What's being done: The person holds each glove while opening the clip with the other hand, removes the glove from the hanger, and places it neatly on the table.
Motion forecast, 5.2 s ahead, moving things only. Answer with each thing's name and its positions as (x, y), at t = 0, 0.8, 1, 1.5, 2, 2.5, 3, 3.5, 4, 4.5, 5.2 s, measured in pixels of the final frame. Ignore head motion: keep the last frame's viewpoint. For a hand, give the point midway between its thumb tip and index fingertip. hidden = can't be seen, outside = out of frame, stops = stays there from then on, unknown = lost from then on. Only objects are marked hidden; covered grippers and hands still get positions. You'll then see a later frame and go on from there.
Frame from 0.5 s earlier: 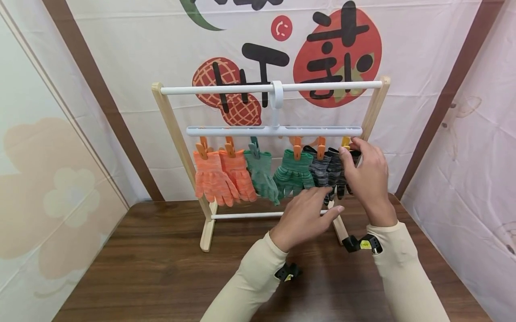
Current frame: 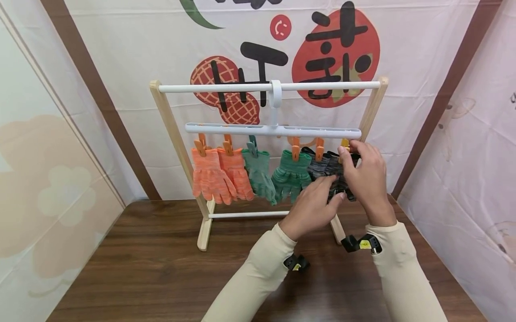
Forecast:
grey striped glove: (339, 176) (341, 179) (341, 180) (341, 184) (342, 185) (343, 189) (337, 194) (319, 208) (299, 223) (275, 238) (250, 258)
left hand: (330, 184) (319, 173) (318, 170) (320, 172) (320, 172) (320, 173) (315, 177) (299, 190) (281, 203) (255, 217) (230, 235)

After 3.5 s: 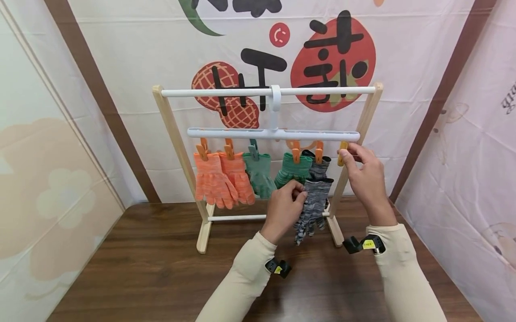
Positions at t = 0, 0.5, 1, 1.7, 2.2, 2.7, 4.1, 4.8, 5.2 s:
grey striped glove: (314, 208) (294, 222) (270, 237) (247, 256) (224, 279) (208, 287) (197, 290) (189, 286) (189, 286)
white hanger with coloured clips: (274, 134) (274, 133) (274, 133) (276, 132) (279, 134) stops
left hand: (296, 191) (278, 203) (253, 218) (229, 235) (207, 252) (190, 261) (178, 264) (180, 248) (221, 229)
right hand: (331, 148) (331, 148) (330, 147) (330, 148) (329, 153) (330, 150) (327, 162) (318, 149) (311, 147)

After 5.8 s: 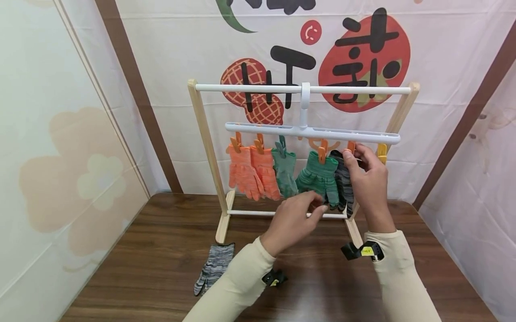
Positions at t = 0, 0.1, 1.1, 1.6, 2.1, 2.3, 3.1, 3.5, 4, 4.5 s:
grey striped glove: (344, 182) (344, 182) (344, 182) (344, 182) (351, 188) (350, 188) (351, 190) (350, 191) (348, 192) (346, 196)
left hand: (314, 204) (318, 202) (323, 180) (325, 180) (324, 174) (325, 175) (326, 174) (325, 177) (324, 180) (323, 184)

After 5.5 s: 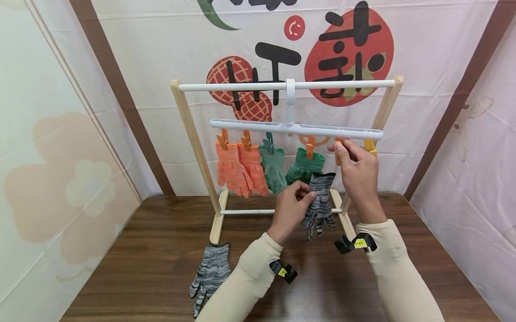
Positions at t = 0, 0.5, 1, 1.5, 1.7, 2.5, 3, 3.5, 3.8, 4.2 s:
grey striped glove: (319, 205) (306, 215) (293, 232) (283, 260) (276, 265) (266, 268) (264, 269) (262, 272) (268, 284) (268, 284)
left hand: (304, 193) (290, 200) (279, 216) (268, 238) (260, 243) (244, 250) (241, 255) (239, 257) (238, 256) (242, 234)
right hand: (325, 141) (320, 145) (321, 143) (322, 143) (322, 143) (322, 145) (321, 148) (321, 151) (321, 153) (320, 155)

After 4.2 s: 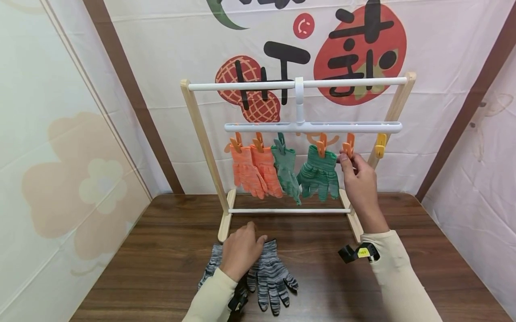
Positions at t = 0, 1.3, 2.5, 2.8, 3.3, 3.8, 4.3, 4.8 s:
green striped glove: (319, 174) (319, 174) (330, 176) (328, 177) (326, 183) (323, 190) (319, 198) (323, 215)
left hand: (251, 233) (303, 163) (304, 162) (303, 164) (302, 169) (298, 176) (296, 186) (302, 198)
right hand: (330, 155) (329, 152) (316, 140) (313, 137) stops

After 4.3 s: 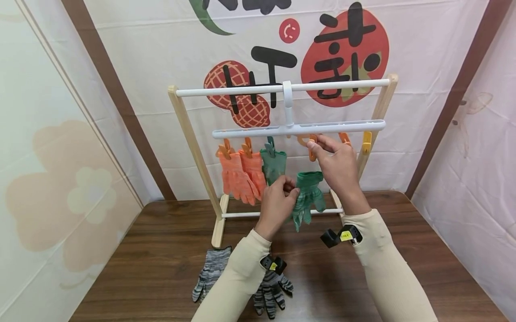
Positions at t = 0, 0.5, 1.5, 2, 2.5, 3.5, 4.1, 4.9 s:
green striped glove: (308, 199) (313, 215) (327, 262) (321, 271) (318, 273) stops
left hand: (287, 187) (293, 199) (307, 240) (299, 248) (292, 251) (281, 230) (263, 186) (268, 176)
right hand: (300, 138) (300, 140) (300, 141) (300, 141) (299, 142) (302, 148) (295, 159) (267, 152)

